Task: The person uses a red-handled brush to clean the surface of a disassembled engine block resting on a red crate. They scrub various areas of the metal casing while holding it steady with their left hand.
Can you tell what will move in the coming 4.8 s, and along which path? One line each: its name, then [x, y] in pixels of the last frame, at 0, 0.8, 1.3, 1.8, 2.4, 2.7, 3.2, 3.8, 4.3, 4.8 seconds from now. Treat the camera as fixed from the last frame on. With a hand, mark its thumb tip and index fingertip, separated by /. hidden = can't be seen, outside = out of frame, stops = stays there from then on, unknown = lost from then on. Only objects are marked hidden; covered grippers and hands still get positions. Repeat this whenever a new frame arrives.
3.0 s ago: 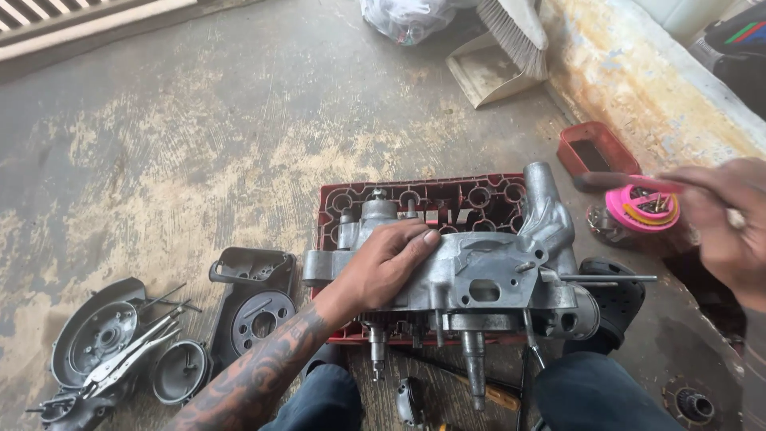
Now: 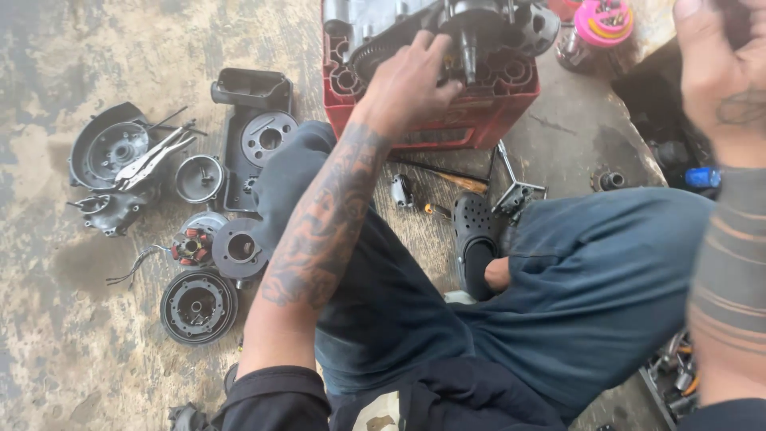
left hand: [459, 85]/[447, 51] [440, 96]/[416, 70] [459, 74]/[431, 58] outside outside outside outside outside outside outside

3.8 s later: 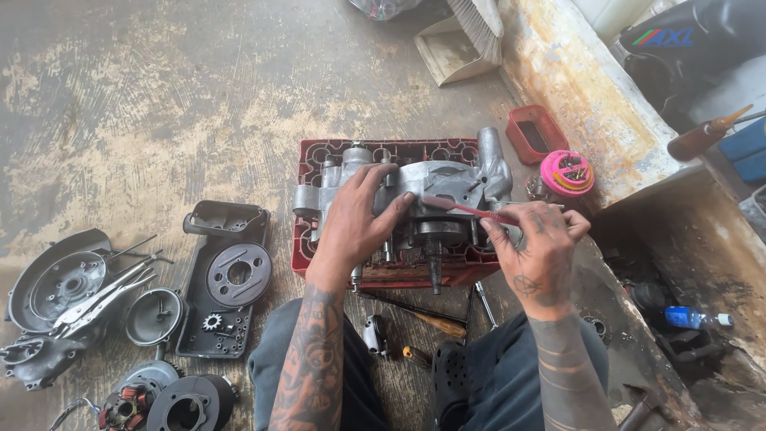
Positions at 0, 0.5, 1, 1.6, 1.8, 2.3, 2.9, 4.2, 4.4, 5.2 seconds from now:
red-handled brush: [476, 212] [490, 211] [484, 212] [490, 211] [479, 216] [484, 210] [506, 207] [513, 213] [500, 218] [506, 215]
left hand: [413, 198]/[398, 167] [411, 195]/[396, 167] [410, 193]/[396, 167] [425, 221]/[401, 163] stops
right hand: [486, 217]/[499, 215] [494, 216]/[509, 214] [488, 220]/[503, 218] [492, 218]/[508, 216] [487, 219]/[503, 217] [487, 218]/[504, 216] [504, 214]/[521, 212] [515, 224]/[532, 221] stops

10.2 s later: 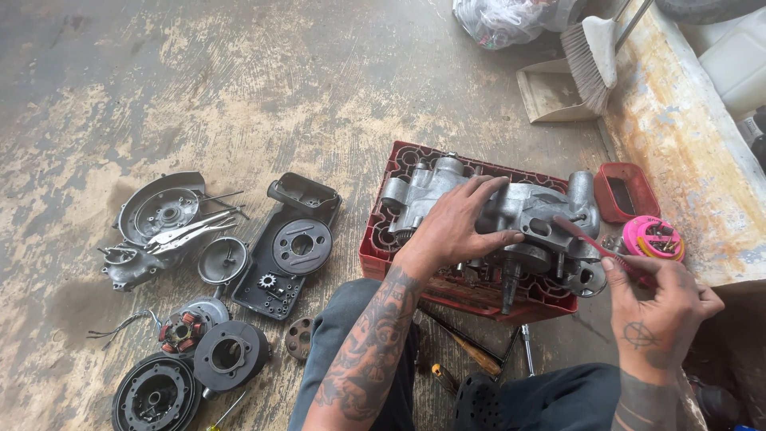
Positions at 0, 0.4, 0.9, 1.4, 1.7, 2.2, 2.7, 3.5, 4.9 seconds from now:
red-handled brush: [603, 251] [588, 252] [601, 249] [577, 250] [576, 248] [569, 250] [582, 248] [588, 245] [574, 249]
right hand: [601, 262]/[624, 265] [594, 262]/[619, 266] [598, 260]/[621, 264] [582, 260]/[604, 266] [580, 260]/[602, 264] [576, 261]/[599, 264] [584, 260]/[608, 263] [588, 260]/[611, 262] [581, 261]/[605, 264]

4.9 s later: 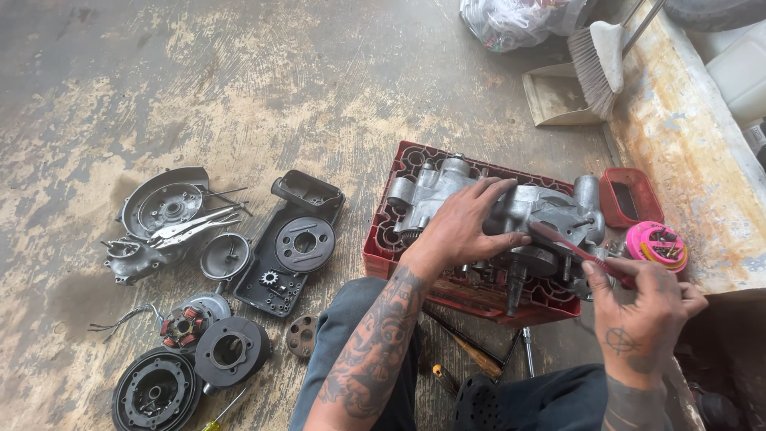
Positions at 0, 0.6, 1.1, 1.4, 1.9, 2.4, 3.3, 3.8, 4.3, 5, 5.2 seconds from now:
red-handled brush: [580, 253] [579, 254] [594, 252] [592, 252] [588, 251] [580, 254] [593, 262] [593, 267] [600, 257] [632, 233] [647, 241]
left hand: [529, 241]/[517, 182] [529, 240]/[517, 181] [529, 239]/[516, 180] [529, 240]/[516, 180] [529, 240]/[516, 181] [530, 240]/[514, 180] [471, 253]/[470, 203] [408, 254]/[436, 243] [422, 340]/[450, 345] [414, 327]/[443, 325] [654, 253]/[646, 246]
right hand: [588, 265]/[611, 268] [586, 266]/[608, 268] [594, 264]/[615, 266] [590, 264]/[612, 266] [589, 264]/[610, 266] [585, 265]/[606, 265] [601, 273]/[616, 273] [604, 281]/[614, 284] [607, 271]/[619, 274] [642, 248]/[639, 252] [657, 254]/[658, 256]

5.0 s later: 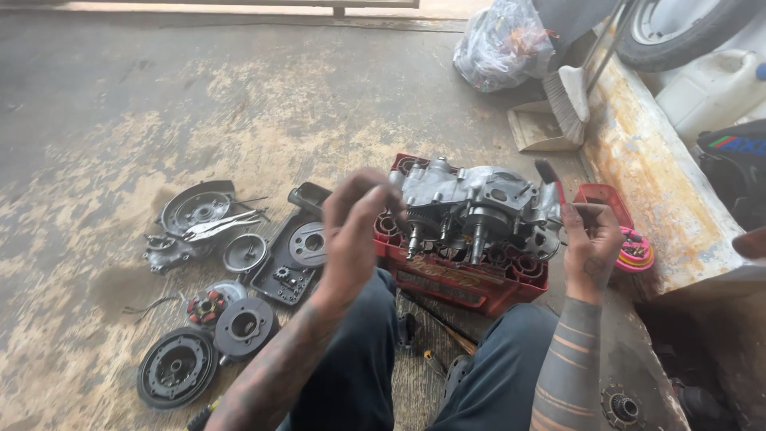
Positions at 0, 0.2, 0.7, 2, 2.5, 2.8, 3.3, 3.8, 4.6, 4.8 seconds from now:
red-handled brush: [560, 194] [573, 201] [551, 197] [522, 199] [510, 207] [510, 207] [525, 199] [513, 201] [511, 210] [523, 208]
left hand: [384, 190]/[403, 199] [523, 155]/[524, 157] [485, 196]/[485, 150] [473, 223]/[479, 155] stops
right hand: [567, 203]/[568, 209] [580, 209]/[582, 212] [557, 203]/[564, 205] [534, 220]/[531, 209] [525, 224]/[519, 216] [525, 223]/[520, 215] [533, 220]/[529, 212] [522, 215]/[521, 209] [526, 224]/[524, 216] [533, 225]/[530, 217]

